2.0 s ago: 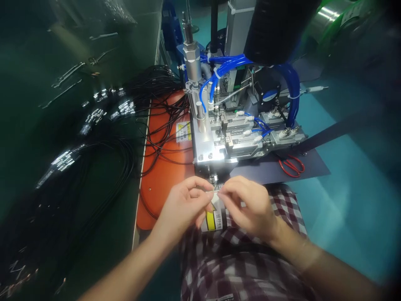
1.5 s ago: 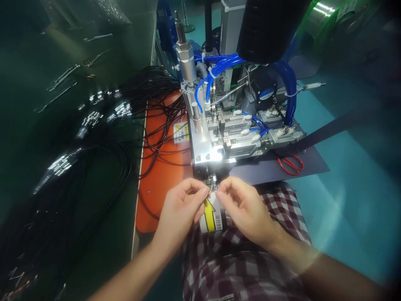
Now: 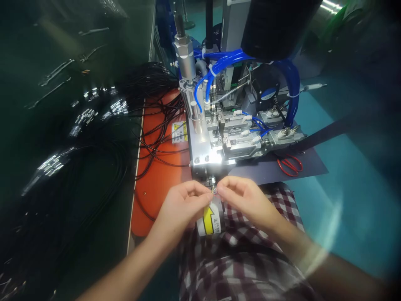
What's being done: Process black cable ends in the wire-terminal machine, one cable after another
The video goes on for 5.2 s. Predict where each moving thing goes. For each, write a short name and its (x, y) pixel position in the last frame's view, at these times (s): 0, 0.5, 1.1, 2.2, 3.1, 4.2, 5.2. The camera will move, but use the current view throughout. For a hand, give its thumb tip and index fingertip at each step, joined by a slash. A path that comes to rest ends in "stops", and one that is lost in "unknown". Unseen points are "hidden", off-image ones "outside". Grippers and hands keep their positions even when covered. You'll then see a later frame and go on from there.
left hand: (215, 194)/(209, 202) (221, 208)/(215, 213) (214, 195)/(208, 204) (214, 196)/(210, 205) (212, 191)/(208, 201) (214, 195)/(210, 205) (215, 195)/(210, 204)

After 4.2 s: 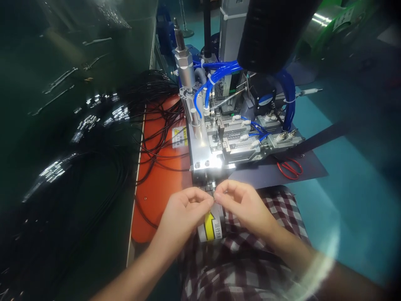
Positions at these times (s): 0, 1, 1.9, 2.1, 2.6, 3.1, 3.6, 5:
left hand: (215, 199)/(211, 210) (216, 199)/(211, 209) (216, 206)/(211, 212) (216, 205)/(211, 211) (216, 203)/(213, 210) (220, 206)/(216, 210) (216, 200)/(213, 210) (214, 198)/(210, 208)
right hand: (214, 195)/(217, 200) (217, 194)/(217, 203) (220, 202)/(219, 202) (222, 202)/(218, 203) (224, 199)/(224, 206) (226, 200)/(228, 207) (219, 196)/(221, 202) (215, 194)/(219, 205)

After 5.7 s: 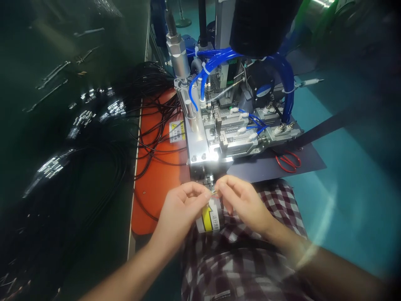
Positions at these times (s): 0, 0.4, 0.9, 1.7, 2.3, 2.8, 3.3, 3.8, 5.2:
left hand: (212, 193)/(210, 202) (214, 194)/(210, 204) (213, 195)/(210, 205) (215, 194)/(212, 200) (204, 183)/(211, 181) (199, 184)/(210, 179) (198, 186)/(211, 180) (199, 185)/(210, 178) (200, 183)/(210, 182)
right hand: (217, 186)/(219, 197) (214, 193)/(221, 202) (212, 191)/(220, 199) (215, 190)/(222, 200) (215, 171)/(219, 183) (214, 172)/(218, 182) (214, 171)/(219, 182) (215, 175)/(218, 182) (216, 174)/(217, 182)

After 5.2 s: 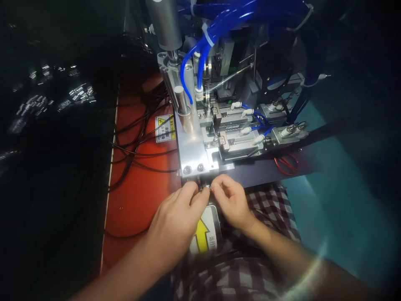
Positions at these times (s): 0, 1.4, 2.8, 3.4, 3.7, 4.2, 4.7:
black cable with stripped end: (123, 237) (126, 236) (123, 240) (122, 240) (121, 243) (118, 244) (115, 247)
right hand: (214, 185)/(215, 194) (216, 188)/(218, 192) (213, 185)/(214, 191) (217, 176)/(218, 193) (213, 183)/(216, 193) (214, 180)/(217, 195) (213, 183)/(219, 195)

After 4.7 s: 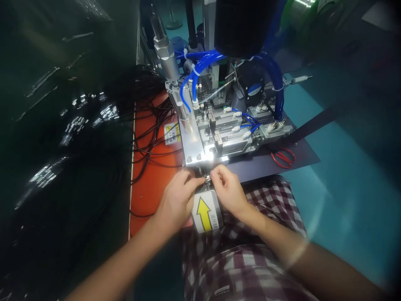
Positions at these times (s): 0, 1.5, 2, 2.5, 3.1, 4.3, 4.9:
black cable with stripped end: (141, 216) (157, 165) hidden hidden hidden hidden hidden
black cable with stripped end: hidden hidden (108, 202) (125, 195) (134, 200) (142, 196) (144, 196)
left hand: (194, 184)/(205, 180) (164, 172)/(170, 164) (116, 220)/(123, 211) (123, 222)/(139, 203) (204, 213)/(212, 214) (204, 188)/(205, 185) (206, 189)/(205, 191)
right hand: (212, 172)/(217, 182) (238, 206)/(237, 212) unknown

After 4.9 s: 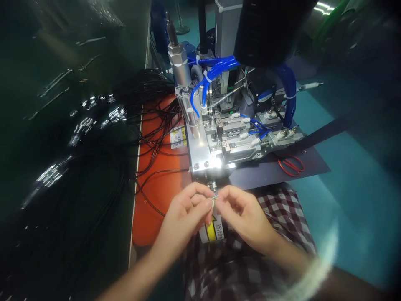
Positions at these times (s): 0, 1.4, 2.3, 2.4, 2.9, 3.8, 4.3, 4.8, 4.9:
left hand: (213, 198)/(212, 200) (212, 197)/(210, 203) (214, 200)/(213, 201) (214, 201)/(213, 202) (214, 199)/(211, 202) (211, 196)/(208, 206) (216, 200)/(211, 208) stops
right hand: (214, 201)/(219, 211) (214, 202)/(219, 206) (221, 202)/(222, 206) (220, 203)/(223, 205) (216, 197)/(221, 205) (220, 196)/(220, 201) (223, 206)/(224, 213) (218, 197)/(220, 205) (219, 196)/(220, 205)

